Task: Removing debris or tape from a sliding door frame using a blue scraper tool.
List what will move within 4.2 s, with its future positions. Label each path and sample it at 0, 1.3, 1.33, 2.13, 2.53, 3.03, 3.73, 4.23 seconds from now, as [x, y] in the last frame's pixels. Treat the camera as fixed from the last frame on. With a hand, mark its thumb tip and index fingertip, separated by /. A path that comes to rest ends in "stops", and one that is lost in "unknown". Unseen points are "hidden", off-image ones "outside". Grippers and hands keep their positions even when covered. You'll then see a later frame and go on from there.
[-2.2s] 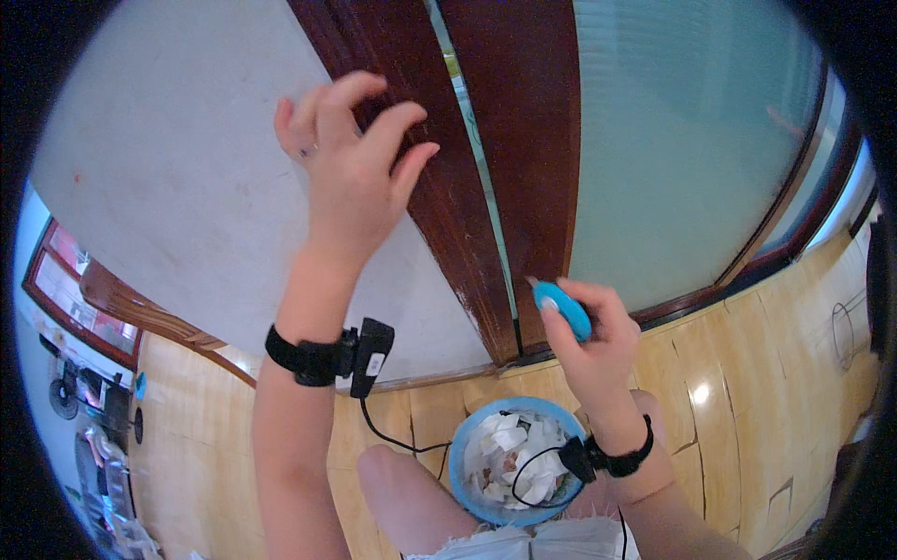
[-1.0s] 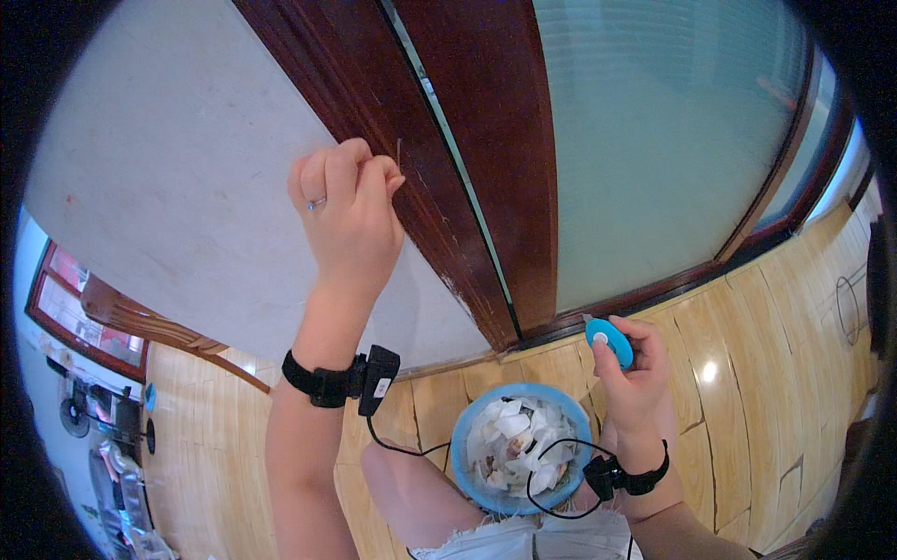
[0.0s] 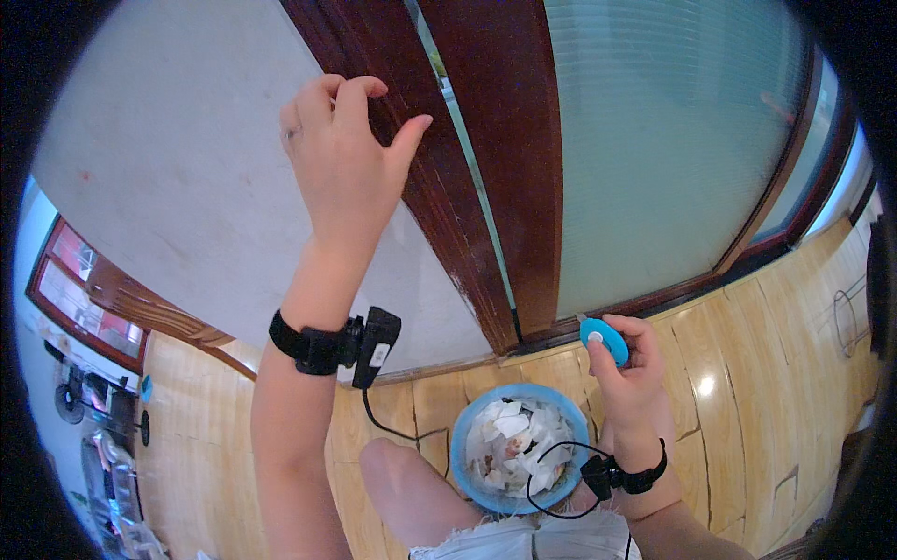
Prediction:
blue oval scraper tool: [604, 340] [612, 338] [611, 338] [458, 166] [468, 168] [473, 203] [491, 265] [558, 321]
left hand: [407, 111]/[381, 97] [419, 117]/[392, 83] [418, 114]/[390, 82] [390, 102]/[361, 40] [377, 105]/[351, 45] unknown
right hand: [589, 340]/[602, 320] [599, 337]/[611, 317] [598, 337]/[609, 317] [447, 164]/[459, 146] [454, 165]/[466, 147] [462, 199]/[470, 184] [484, 262]/[489, 250] [546, 319]/[554, 305]

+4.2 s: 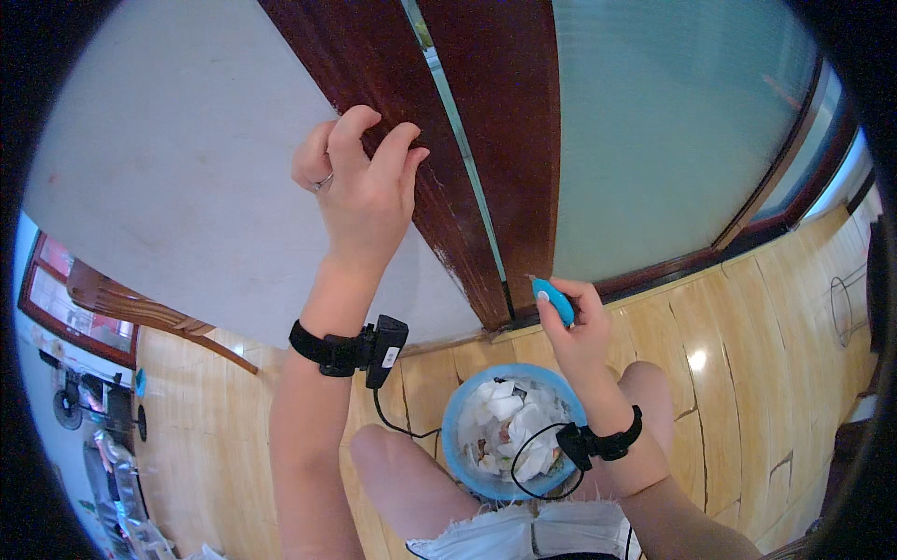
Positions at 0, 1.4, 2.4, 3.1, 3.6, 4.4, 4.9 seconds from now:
blue oval scraper tool: [554, 300] [538, 327] [433, 329] [473, 210] [456, 196] [471, 238] [484, 287]
left hand: [418, 149]/[412, 132] [516, 320]/[519, 304] [430, 320]/[440, 304] [424, 207]/[408, 196] [403, 209]/[372, 190] [405, 210]/[373, 190] [433, 238]/[410, 218]
right hand: [541, 297]/[549, 281] [527, 334]/[537, 306] [495, 259]/[500, 247] [469, 210]/[470, 184] [456, 198]/[454, 171] [473, 244]/[472, 221] [486, 285]/[486, 270]

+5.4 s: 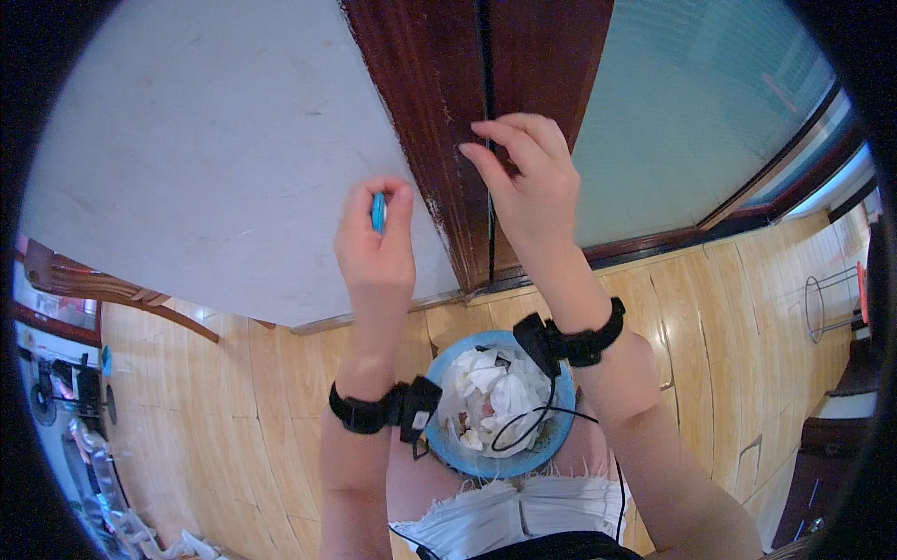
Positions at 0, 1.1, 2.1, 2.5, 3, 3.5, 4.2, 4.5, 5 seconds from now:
blue oval scraper tool: [378, 211] [373, 180] [368, 180] [372, 177] [374, 176] stops
left hand: [404, 189]/[403, 189] [400, 160]/[390, 153] [396, 160]/[386, 152] [398, 157]/[388, 149] [397, 155]/[388, 146] [402, 157]/[393, 148] stops
right hand: [474, 150]/[488, 136] [463, 141]/[469, 143] [478, 364]/[482, 358] [493, 383]/[494, 377] [464, 161]/[465, 165] [459, 160]/[471, 163] [470, 166]/[473, 164] [461, 162]/[467, 162] [471, 156]/[477, 155]

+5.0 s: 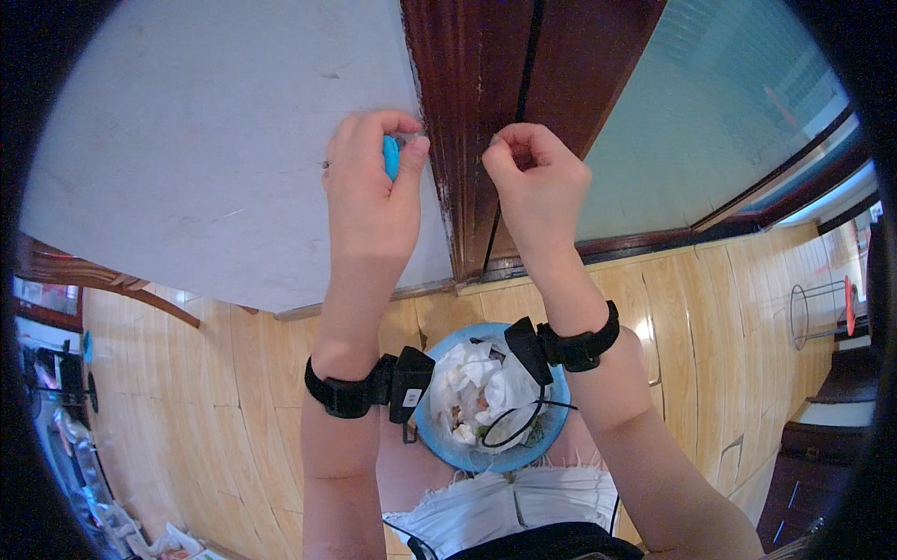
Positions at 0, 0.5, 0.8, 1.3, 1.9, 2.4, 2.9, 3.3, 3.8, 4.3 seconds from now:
right hand: [489, 142]/[495, 141] [476, 141]/[481, 143] [480, 130]/[489, 129] [478, 95]/[487, 99] [480, 105]/[491, 104] [488, 95]/[494, 87] [483, 112]/[490, 107] [479, 91]/[489, 88] [477, 125]/[489, 119] [481, 106]/[491, 104]

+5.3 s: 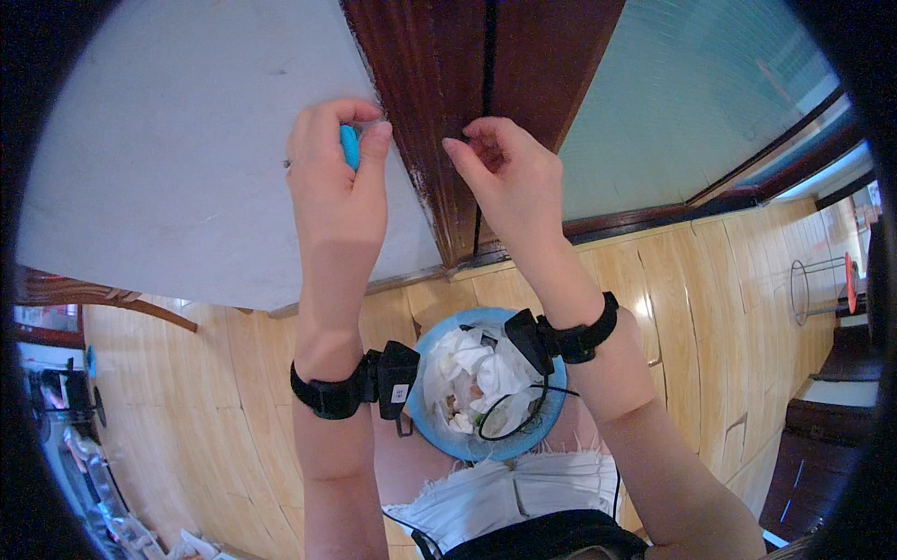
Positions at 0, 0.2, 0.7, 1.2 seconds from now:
right hand: [461, 139]/[474, 137] [456, 135]/[470, 131] [465, 159]/[467, 146] [471, 343]/[474, 342]

